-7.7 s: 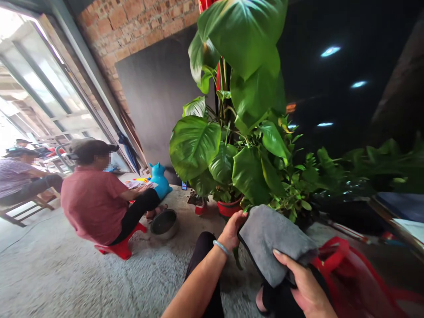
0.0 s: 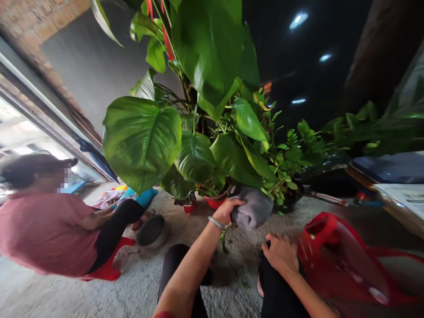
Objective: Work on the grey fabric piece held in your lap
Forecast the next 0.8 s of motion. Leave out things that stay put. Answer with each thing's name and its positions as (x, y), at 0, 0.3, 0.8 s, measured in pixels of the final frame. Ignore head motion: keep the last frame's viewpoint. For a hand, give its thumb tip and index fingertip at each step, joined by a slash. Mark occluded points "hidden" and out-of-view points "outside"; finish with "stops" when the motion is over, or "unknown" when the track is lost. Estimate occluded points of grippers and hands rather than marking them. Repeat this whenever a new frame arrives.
grey cloth with black trim: (226, 225) (237, 232) hidden
right hand: (269, 243)/(269, 241) (276, 245)/(276, 243) (278, 245)/(278, 243)

